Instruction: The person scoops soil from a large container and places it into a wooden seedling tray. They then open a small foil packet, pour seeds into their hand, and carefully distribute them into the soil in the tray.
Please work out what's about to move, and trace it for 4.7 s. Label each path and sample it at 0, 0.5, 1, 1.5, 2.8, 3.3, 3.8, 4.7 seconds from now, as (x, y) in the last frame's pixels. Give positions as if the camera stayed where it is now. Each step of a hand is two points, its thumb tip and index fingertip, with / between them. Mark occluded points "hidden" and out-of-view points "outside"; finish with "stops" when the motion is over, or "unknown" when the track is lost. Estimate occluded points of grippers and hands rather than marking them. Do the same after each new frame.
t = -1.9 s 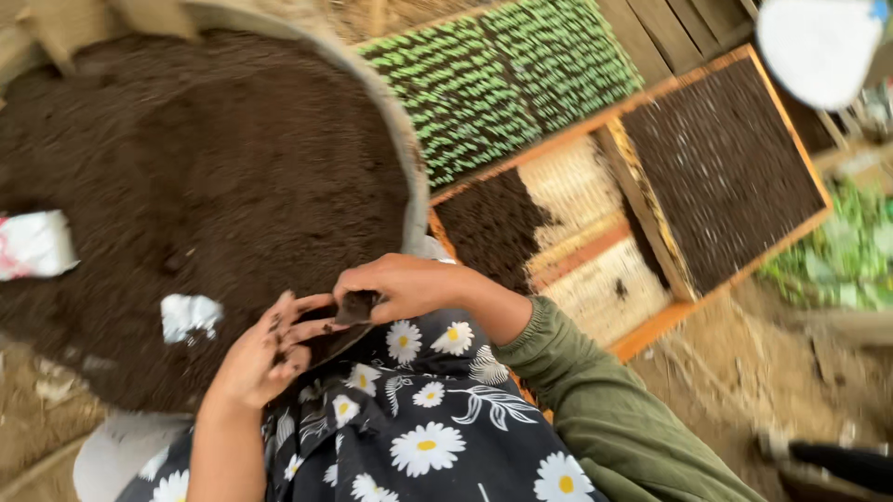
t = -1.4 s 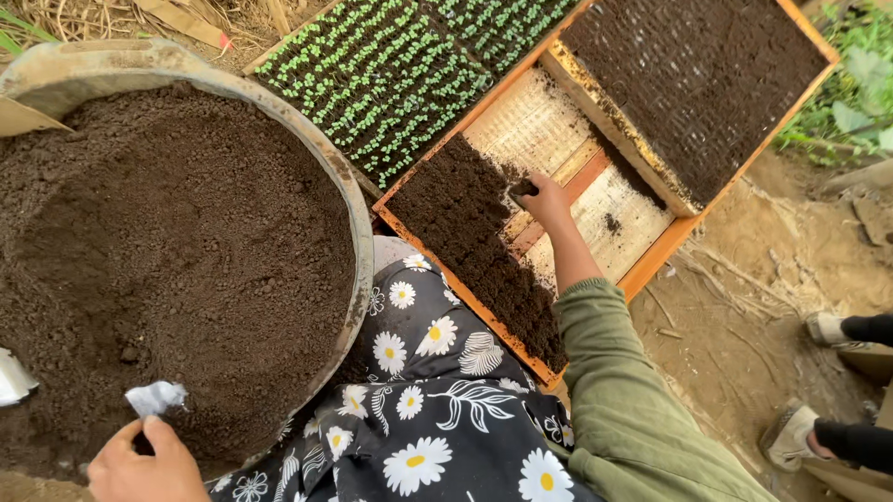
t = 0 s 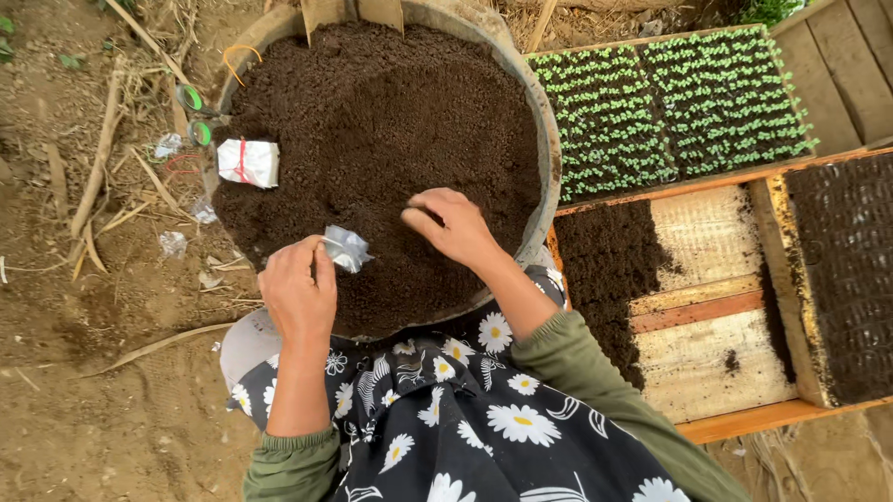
small plastic seedling bag: hidden (378, 243) (399, 242) (408, 235) (387, 238) (392, 235) (386, 245) (384, 248)
small plastic seedling bag: hidden hidden (411, 275) (426, 296) stops
left hand: (319, 248)/(321, 241) (375, 253)/(375, 251) (371, 245)/(380, 236) (402, 243)/(409, 244) (399, 244)/(398, 244) (412, 248)/(408, 242) (370, 223)/(391, 224) (368, 219)/(388, 235)
right hand: (403, 220)/(406, 206) (400, 236)/(393, 244) (438, 229)/(422, 234) (423, 242)/(418, 246) (421, 181)/(447, 190) (398, 205)/(387, 191) (431, 188)/(442, 178) (397, 236)/(380, 213)

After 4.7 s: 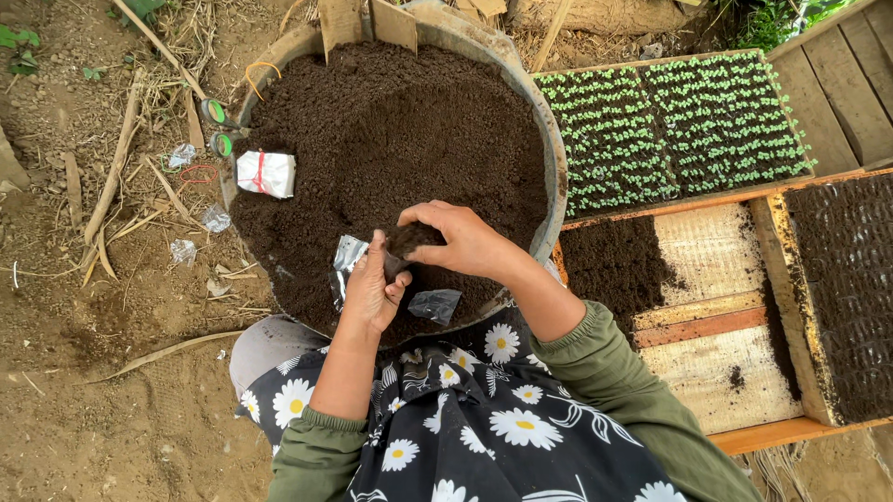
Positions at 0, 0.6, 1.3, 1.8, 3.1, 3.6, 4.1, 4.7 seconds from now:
small plastic seedling bag: (395, 259) (481, 280) (674, 290) hidden hidden hidden hidden hidden
small plastic seedling bag: (434, 304) (434, 304) (449, 324) (447, 313) (433, 248) (429, 264) (427, 267) (423, 258)
loose stack of shiny plastic bags: (347, 266) (347, 266) (347, 266) (347, 266) (375, 240) (363, 274) stops
left hand: (380, 231)/(398, 247) (436, 269)/(431, 272) (434, 311)/(436, 294) (431, 299)/(430, 290) (396, 236)/(368, 212) (416, 253)/(423, 256) (412, 263)/(412, 261) (438, 269)/(434, 271)
right hand: (409, 247)/(394, 226) (483, 292)/(465, 270) (673, 298)/(675, 284) (669, 300)/(663, 279) (449, 237)/(440, 250) (441, 253)/(439, 262) (466, 238)/(481, 231) (445, 181)/(445, 187)

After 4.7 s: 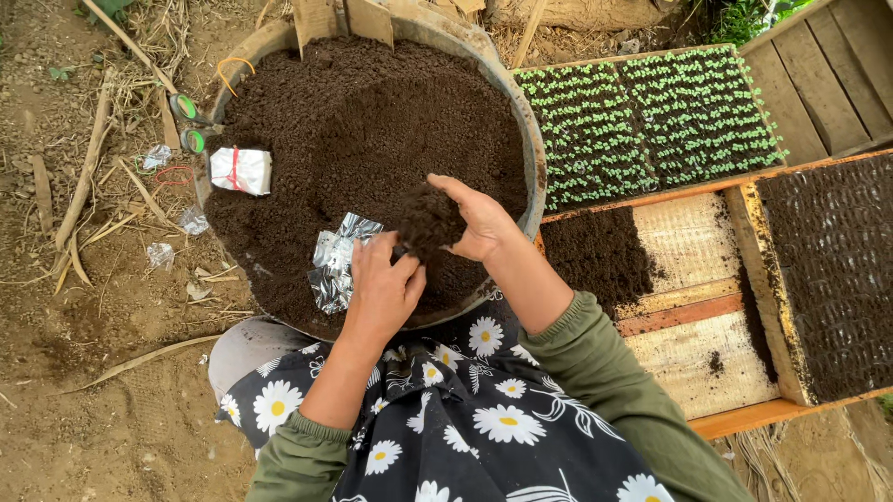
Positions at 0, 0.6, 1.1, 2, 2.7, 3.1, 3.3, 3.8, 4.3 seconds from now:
small plastic seedling bag: (403, 252) (410, 258) (395, 262) (414, 287) (669, 309) hidden hidden hidden hidden
small plastic seedling bag: hidden hidden hidden hidden (347, 239) (353, 242) (356, 237) (347, 244) (378, 258)
left hand: (419, 264)/(415, 266) (388, 243)/(398, 230) (385, 242)/(409, 246) (389, 232)/(432, 274) (355, 243)/(335, 236) (349, 246)/(347, 242) (345, 240)/(347, 237) (340, 244)/(326, 226) (371, 259)/(366, 241)
right hand: (423, 175)/(425, 182) (422, 238)/(409, 229) (415, 244)/(418, 214) (429, 309)/(390, 263) (659, 315)/(665, 300) (625, 321)/(630, 303) (623, 306)/(630, 293) (410, 343)/(399, 274) (422, 235)/(417, 208)

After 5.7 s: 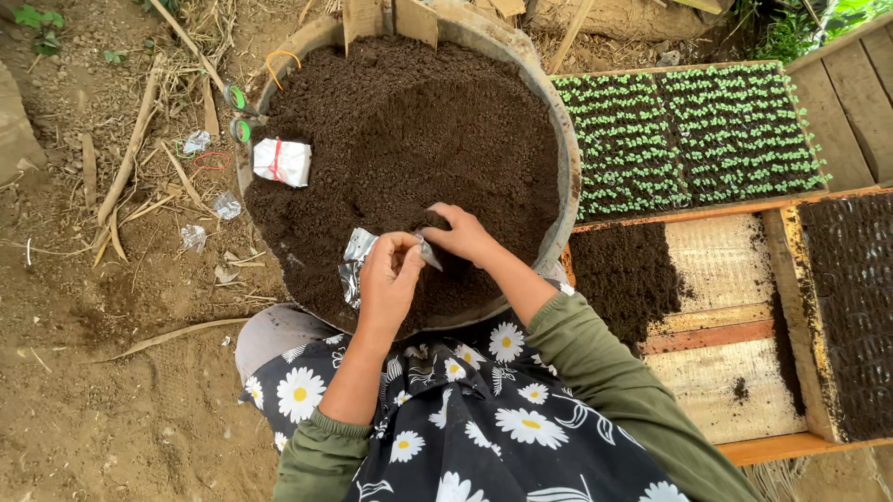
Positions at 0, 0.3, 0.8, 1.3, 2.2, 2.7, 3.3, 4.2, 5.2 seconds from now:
small plastic seedling bag: (424, 251) (414, 246) (429, 246) (410, 251) (425, 256) (505, 284) (667, 325) hidden hidden
small plastic seedling bag: hidden hidden hidden hidden hidden hidden (344, 275) (394, 257) (431, 270)
left hand: (411, 249)/(411, 247) (422, 246)/(419, 245) (450, 261)/(448, 253) (397, 230)/(420, 233) (409, 229)/(429, 240) (447, 264)/(462, 272) (349, 286)/(329, 283) (385, 261)/(380, 255) (413, 247)/(437, 251)
right hand: (422, 229)/(424, 216) (449, 183)/(441, 188) (439, 236)/(426, 225) (457, 220)/(471, 199) (434, 249)/(420, 236) (508, 297)/(495, 274) (662, 329)/(659, 323) (443, 327)/(447, 265) (446, 256)/(435, 248)

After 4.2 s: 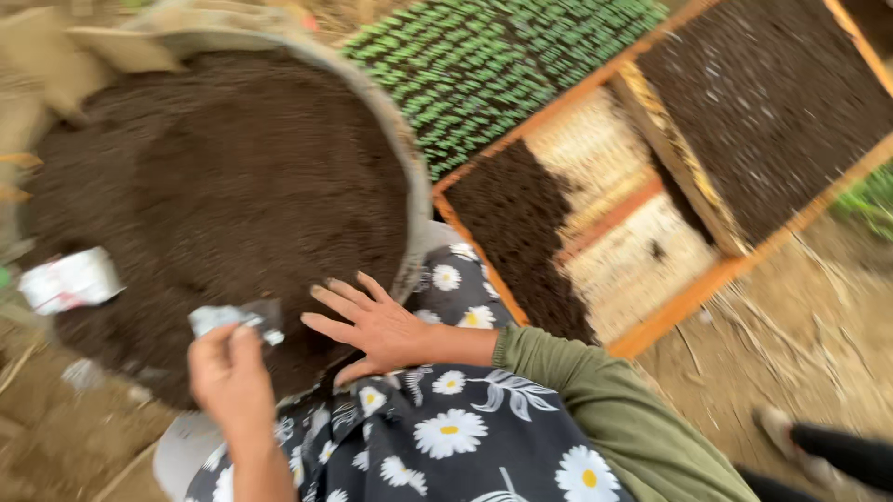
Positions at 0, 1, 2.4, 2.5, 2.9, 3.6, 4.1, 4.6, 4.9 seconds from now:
small plastic seedling bag: (257, 322) (297, 320) (295, 289) (295, 285) (287, 296) (280, 300) (320, 321) (508, 233) (595, 240)
left hand: (247, 332)/(240, 328) (259, 311)/(296, 297) (320, 296)/(317, 287) (289, 293)/(283, 273) (263, 287)/(290, 271) (260, 284)/(287, 277) (291, 285)/(330, 295) (336, 323)/(280, 302) (353, 313)/(287, 286)
right hand: (339, 368)/(317, 304) (307, 299)/(292, 295) (302, 272)/(286, 262) (306, 270)/(298, 267) (299, 233)/(320, 205) (286, 293)/(253, 274) (324, 346)/(275, 323) (510, 248)/(496, 230) (591, 247)/(589, 236)

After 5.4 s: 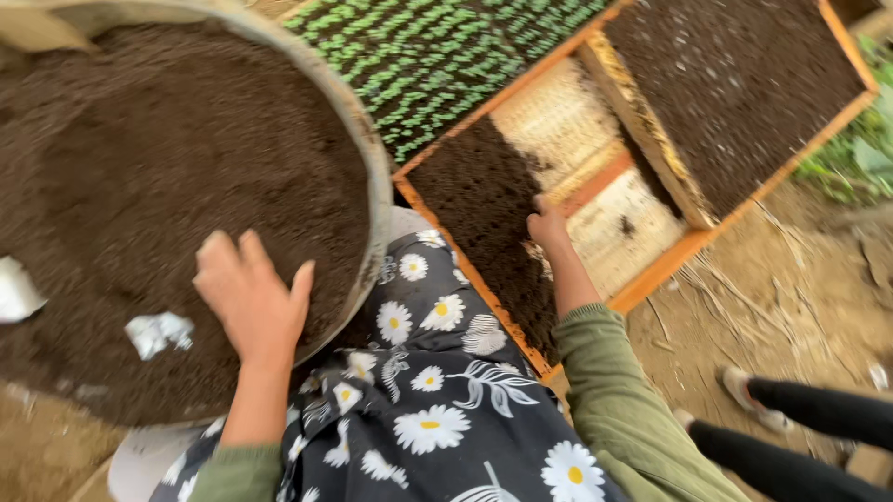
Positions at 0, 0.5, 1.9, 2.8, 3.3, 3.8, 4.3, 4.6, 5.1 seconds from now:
small plastic seedling bag: hidden hidden (222, 293) (245, 298) (239, 313) (207, 305) (232, 298) (221, 301) (242, 301)
loose stack of shiny plastic bags: (159, 333) (157, 331) (74, 403) outside stops
left hand: (309, 269)/(247, 236) (144, 337)/(109, 323) (166, 326)/(123, 306) (227, 299)/(253, 327) (217, 302)/(244, 294) (220, 315)/(224, 305) (255, 300)/(249, 295) (214, 306)/(205, 285) (204, 292)/(237, 280)
right hand: (528, 212)/(533, 190) (290, 310)/(276, 274) (241, 277)/(253, 302) (244, 281)/(243, 297) (249, 281)/(238, 277) (243, 223)/(274, 225) (193, 238)/(192, 240) (242, 278)/(229, 271) (257, 265)/(254, 224)

